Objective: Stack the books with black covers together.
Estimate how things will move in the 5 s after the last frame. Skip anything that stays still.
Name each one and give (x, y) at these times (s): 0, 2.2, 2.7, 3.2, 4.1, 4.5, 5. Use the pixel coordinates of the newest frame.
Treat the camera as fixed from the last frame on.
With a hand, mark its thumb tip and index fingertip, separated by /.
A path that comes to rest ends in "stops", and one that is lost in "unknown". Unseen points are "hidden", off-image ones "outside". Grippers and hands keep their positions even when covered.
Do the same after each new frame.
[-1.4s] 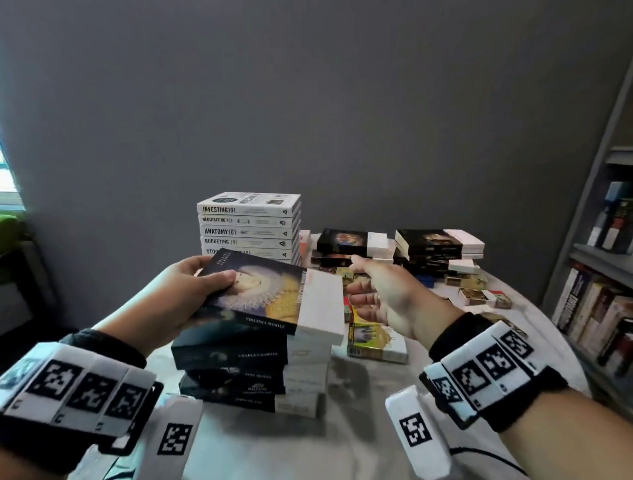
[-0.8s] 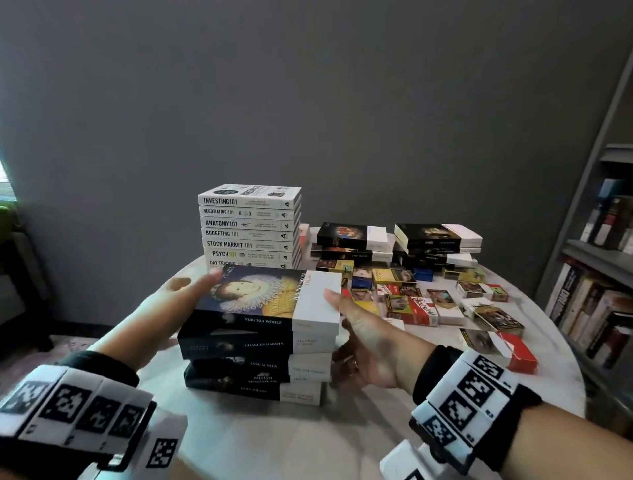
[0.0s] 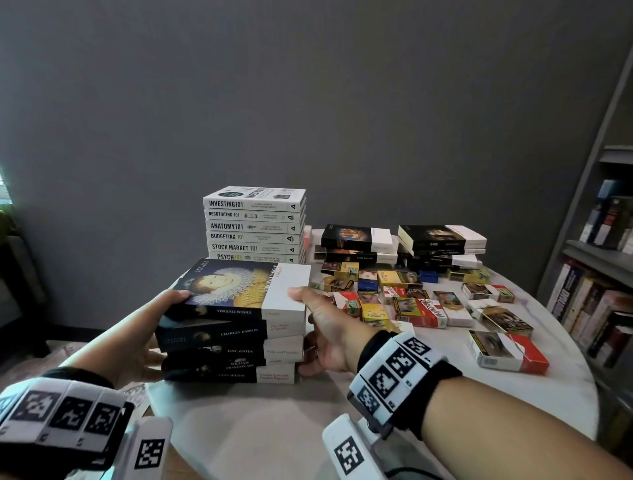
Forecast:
Virginia Woolf book with ruffed portrait: (240, 288) (202, 299) hidden hidden hidden hidden hidden
Sense and Sensibility book: (441, 235) (441, 235) (441, 235) (444, 233) (492, 204) (516, 200) (521, 200)
left hand: (194, 296)/(195, 323) (390, 222)/(379, 220) (425, 225)/(413, 239) (422, 238)/(418, 241) (450, 186)/(449, 189) (443, 187)/(447, 205) (423, 244)/(425, 240)
right hand: (287, 293)/(279, 322) (463, 204)/(466, 211) (489, 200)/(479, 208) (509, 214)/(502, 215) (531, 205)/(520, 212) (557, 199)/(544, 210) (564, 198)/(555, 209)

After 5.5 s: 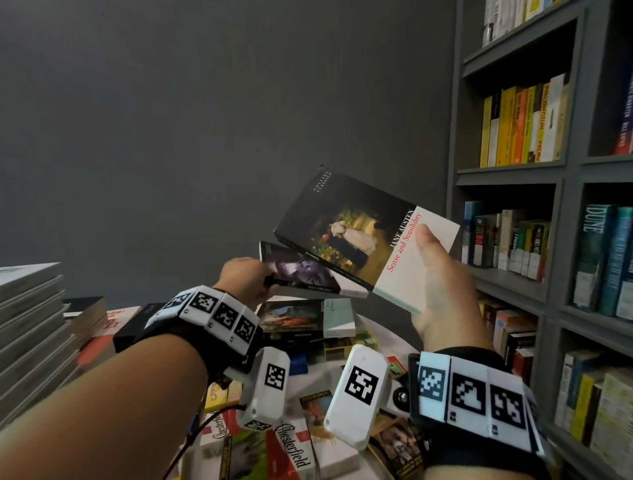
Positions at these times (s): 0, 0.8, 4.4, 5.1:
Sense and Sensibility book: (364, 238) (408, 226) hidden outside
thin Walt Whitman book with gray portrait: (309, 274) (339, 236) hidden hidden
left hand: (271, 272)/(270, 265) (309, 227)/(326, 218) unknown
right hand: (414, 225)/(410, 237) (455, 230)/(443, 236) unknown

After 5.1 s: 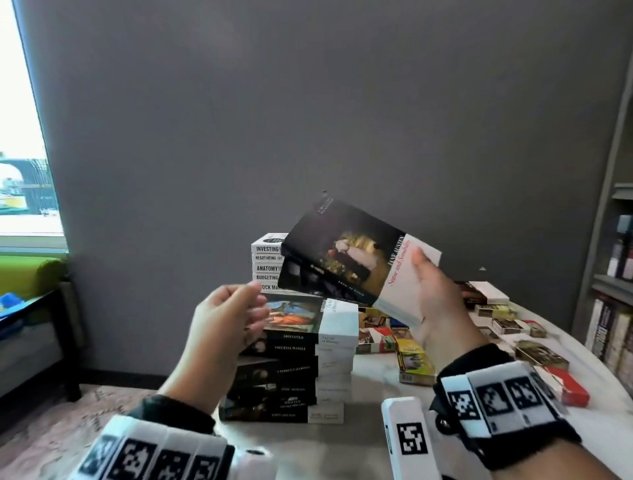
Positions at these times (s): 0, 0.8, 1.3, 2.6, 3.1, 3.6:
Sense and Sensibility book: (360, 255) (288, 300) (301, 300) (301, 300) hidden hidden
thin Walt Whitman book with gray portrait: (312, 280) (293, 330) (309, 330) hidden hidden hidden
left hand: (259, 284)/(259, 293) (253, 326)/(232, 295) (303, 264)/(297, 239) (390, 265)/(380, 266) unknown
right hand: (410, 248)/(395, 258) (330, 280)/(332, 284) (387, 248)/(380, 256) (505, 244)/(508, 235) (502, 250)/(503, 241) (497, 248)/(497, 239)

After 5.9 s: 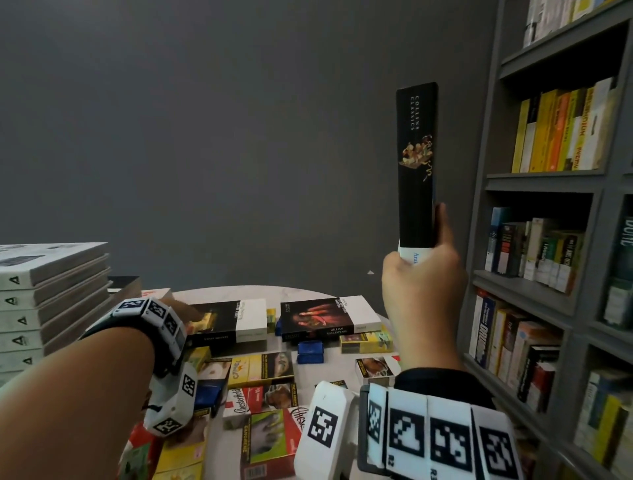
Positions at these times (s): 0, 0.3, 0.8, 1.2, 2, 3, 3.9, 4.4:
thick Arabian Nights book: (417, 178) (416, 179) (421, 184) (404, 155) (327, 25) (87, 140) outside outside
Wuthering Heights book: (224, 322) (221, 320) (223, 305) (150, 296) outside outside stops
left hand: (203, 317)/(189, 317) (206, 328)/(179, 328) (203, 281)/(194, 292) unknown

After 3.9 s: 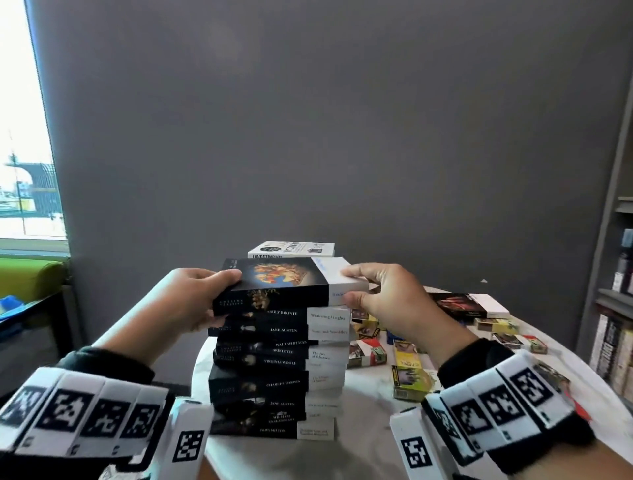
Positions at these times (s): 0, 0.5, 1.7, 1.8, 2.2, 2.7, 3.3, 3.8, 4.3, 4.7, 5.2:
thick Arabian Nights book: (292, 281) (287, 282) (298, 293) stops
Macbeth book with red figures: (468, 305) (468, 305) (468, 305) (468, 305) (468, 305) (465, 305) (466, 304) (506, 270) (593, 284) (363, 230) (282, 260)
left hand: (238, 266)/(241, 285) (234, 264)/(220, 270) (480, 284)/(477, 286) (473, 289)/(464, 293) unknown
right hand: (341, 294)/(339, 266) (342, 297)/(338, 265) (524, 273)/(524, 275) (525, 278)/(532, 281) (498, 290)/(504, 296) (495, 291)/(499, 300) (508, 306)/(505, 312) (536, 276)/(525, 285) outside (436, 265)/(457, 210) (316, 255)/(330, 239)

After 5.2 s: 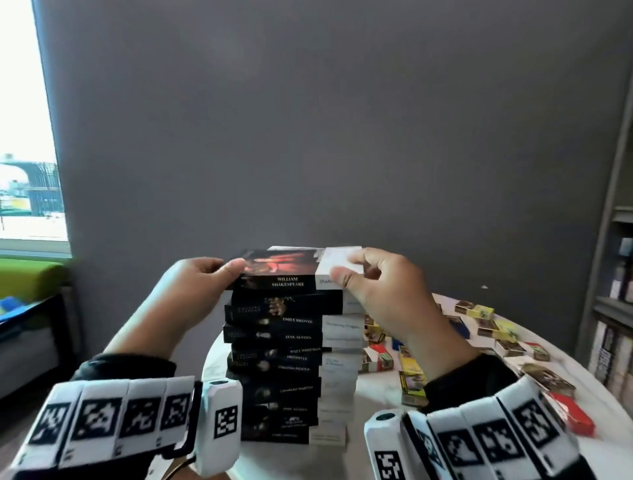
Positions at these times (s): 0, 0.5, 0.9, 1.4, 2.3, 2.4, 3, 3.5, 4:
stack of four black-and-white classics: (295, 414) (295, 414) (295, 414) (290, 410) (406, 450) (412, 452) (417, 456) (405, 449) (405, 449)
Virginia Woolf book with ruffed portrait: (295, 371) (295, 371) (295, 371) (295, 367) (409, 402) (415, 404) (420, 405) (409, 402) (409, 401)
Sense and Sensibility book: (295, 337) (295, 337) (295, 337) (294, 336) (418, 363) (424, 365) (427, 366) (414, 361) (414, 360)
thin Walt Whitman book with gray portrait: (299, 350) (299, 350) (299, 350) (299, 349) (421, 381) (427, 381) (430, 384) (418, 380) (418, 380)
Aristotle book with orange and blue figures: (296, 359) (296, 359) (296, 359) (297, 358) (416, 390) (423, 391) (426, 392) (415, 390) (415, 388)
thick Arabian Nights book: (295, 303) (295, 303) (295, 303) (308, 294) (433, 311) (439, 312) (439, 310) (426, 306) (428, 305)
Wuthering Heights book: (295, 322) (295, 322) (295, 322) (298, 312) (417, 330) (422, 331) (418, 329) (408, 328) (408, 326)
Macbeth book with red figures: (297, 267) (290, 270) (290, 270) (292, 269) (424, 282) (430, 283) (427, 283) (413, 278) (413, 278)
left hand: (243, 253)/(247, 265) (213, 306)/(206, 295) (257, 426)/(244, 380) (269, 433)/(265, 390) outside/(363, 431) outside/(366, 429) outside/(373, 428) (365, 471)/(361, 441) outside/(363, 431)
right hand: (333, 264)/(345, 248) (386, 301)/(394, 273) (353, 415)/(355, 394) (332, 441)/(325, 401) (469, 470)/(464, 447) (474, 477)/(464, 453) outside/(456, 430) outside/(458, 425) outside/(450, 415)

